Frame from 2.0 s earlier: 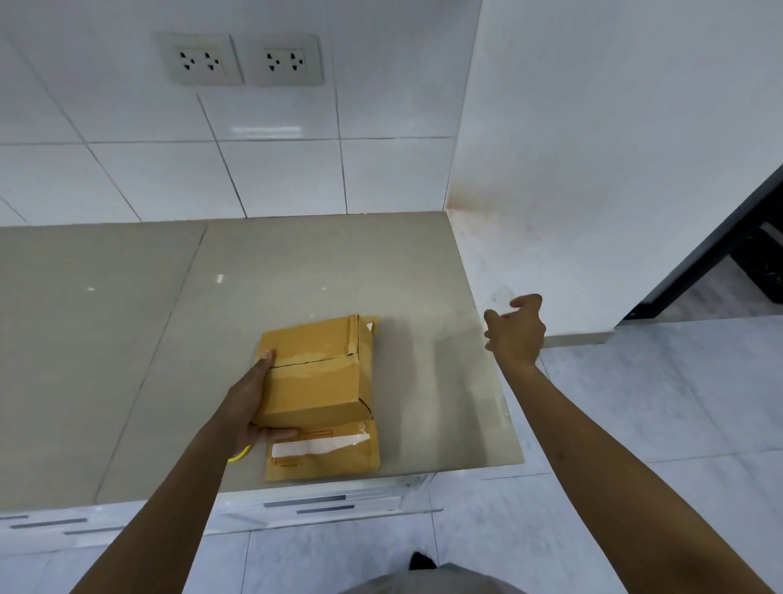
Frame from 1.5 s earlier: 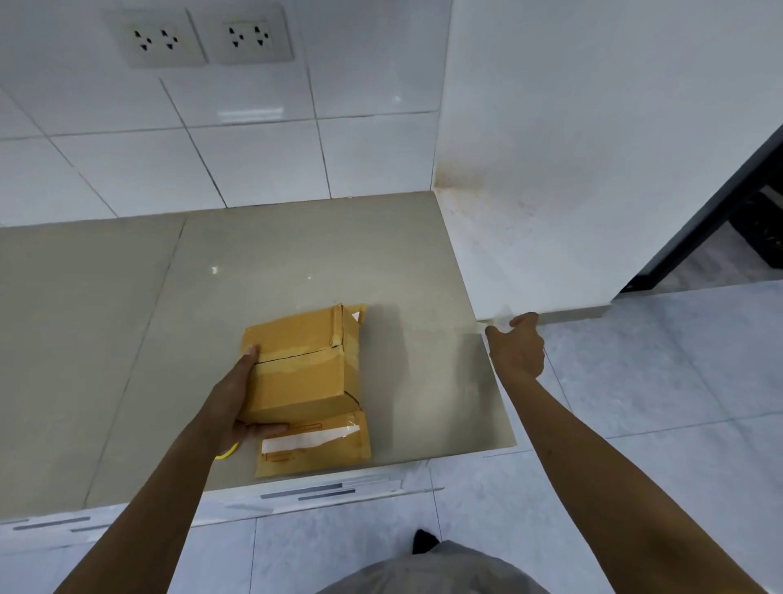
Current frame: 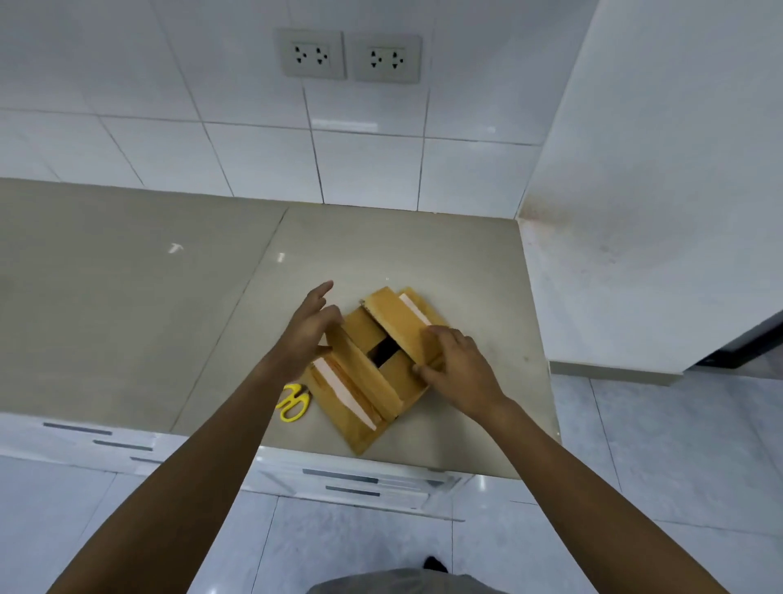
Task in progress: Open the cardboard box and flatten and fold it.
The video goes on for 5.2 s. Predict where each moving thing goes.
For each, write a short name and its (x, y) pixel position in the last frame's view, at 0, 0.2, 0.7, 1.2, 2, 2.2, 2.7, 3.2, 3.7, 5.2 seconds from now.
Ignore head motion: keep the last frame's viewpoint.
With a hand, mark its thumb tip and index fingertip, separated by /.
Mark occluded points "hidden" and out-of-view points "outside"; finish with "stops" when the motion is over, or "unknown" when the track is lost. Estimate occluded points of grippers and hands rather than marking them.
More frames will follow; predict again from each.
yellow-brown cardboard box: (377, 365) (373, 371) (385, 370) (389, 365) (395, 362) (404, 328) (414, 325) (413, 329) (408, 343) (383, 384)
left hand: (344, 313)/(336, 285) (321, 336)/(319, 293) (333, 393)/(322, 338) (377, 347)/(329, 297) (312, 345)/(325, 344) (311, 318)/(331, 304) (313, 364)/(342, 325) (314, 380)/(348, 335) (315, 283)/(339, 333) (359, 369)/(322, 330)
right hand: (415, 364)/(427, 329) (432, 337)/(435, 325) (457, 338)/(466, 330) (389, 354)/(416, 326) (467, 371)/(467, 364) (479, 341)/(477, 329) (468, 401)/(463, 382) (498, 354)/(498, 344) (462, 321)/(469, 325) (417, 392)/(444, 353)

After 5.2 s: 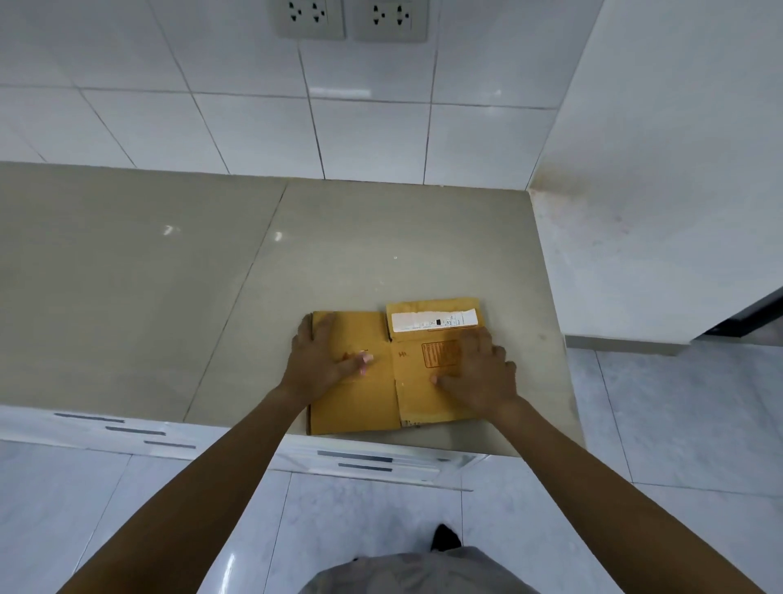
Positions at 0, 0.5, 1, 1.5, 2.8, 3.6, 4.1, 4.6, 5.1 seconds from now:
yellow-brown cardboard box: (398, 367) (399, 368) (402, 366) (408, 360) (680, 516) outside outside outside (703, 325)
left hand: (373, 354)/(332, 314) (383, 403)/(375, 334) (375, 356)/(358, 320) (369, 371)/(330, 339) outside/(562, 471) outside outside (777, 342)/(701, 298) (690, 321)/(642, 295)
right hand: (433, 375)/(459, 334) (395, 405)/(402, 342) (444, 331)/(453, 314) (475, 340)/(496, 324) outside outside outside outside (747, 337)/(742, 310)

